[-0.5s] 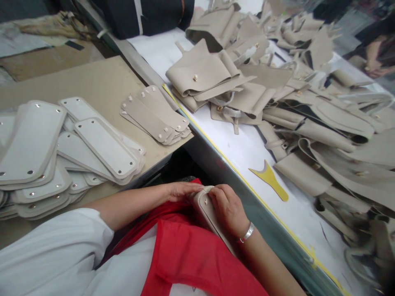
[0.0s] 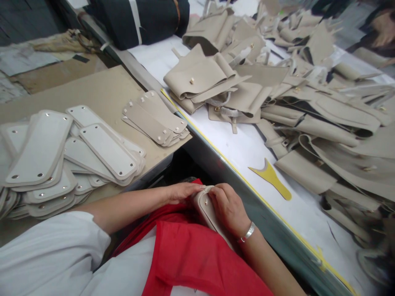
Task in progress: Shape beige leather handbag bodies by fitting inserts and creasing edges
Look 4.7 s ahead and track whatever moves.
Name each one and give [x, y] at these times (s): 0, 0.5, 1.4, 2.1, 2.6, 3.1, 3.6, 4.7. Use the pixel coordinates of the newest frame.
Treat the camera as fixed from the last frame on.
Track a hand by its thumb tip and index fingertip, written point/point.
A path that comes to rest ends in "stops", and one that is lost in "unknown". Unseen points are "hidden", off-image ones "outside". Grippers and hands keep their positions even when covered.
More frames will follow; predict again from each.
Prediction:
left hand: [206, 187]/[210, 191] [209, 189]/[212, 188] [206, 194]/[197, 197] [204, 185]/[207, 196] [210, 190]/[207, 198] [210, 197]/[196, 200] [208, 192]/[208, 197] [202, 194]/[202, 199]
right hand: [213, 195]/[209, 193] [211, 195]/[208, 194] [209, 199]/[207, 199] [210, 198]/[208, 198] [210, 198]/[208, 199] [208, 200]/[206, 200] [208, 198]/[206, 198] [204, 191]/[206, 188]

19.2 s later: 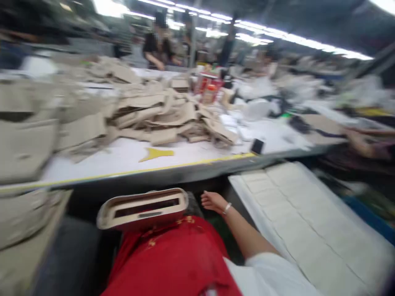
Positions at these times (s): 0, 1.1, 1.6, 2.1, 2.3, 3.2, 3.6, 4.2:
lining insert with white oblong base: hidden hidden outside [374, 181] [223, 165] [130, 183] [145, 190] [138, 207]

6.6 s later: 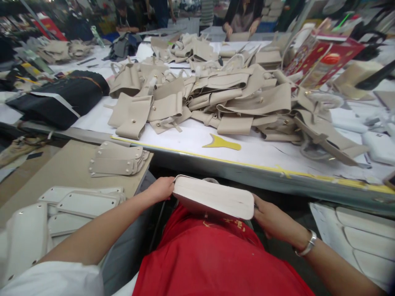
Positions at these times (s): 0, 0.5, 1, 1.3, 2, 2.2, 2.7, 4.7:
open-bottomed beige handbag body: [211, 211] [211, 215] [206, 206] [208, 207] [211, 205] [212, 206] [213, 208] [208, 204]
lining insert with white oblong base: [214, 198] [213, 202] [212, 198] [213, 203] [215, 195] [216, 194] [221, 196] [256, 148]
left hand: [174, 184]/[178, 187] [176, 180]/[180, 177] [220, 214]/[226, 187] [235, 231]/[243, 207] [236, 220]/[240, 194] [238, 212]/[237, 195] [236, 198]/[220, 193] [168, 177]/[182, 180]
right hand: [247, 207]/[239, 193] [244, 205]/[240, 191] [245, 207]/[237, 199] [250, 211]/[239, 197] [253, 210]/[239, 196] [252, 209]/[238, 194] [254, 212]/[241, 196] [274, 154]/[284, 147]

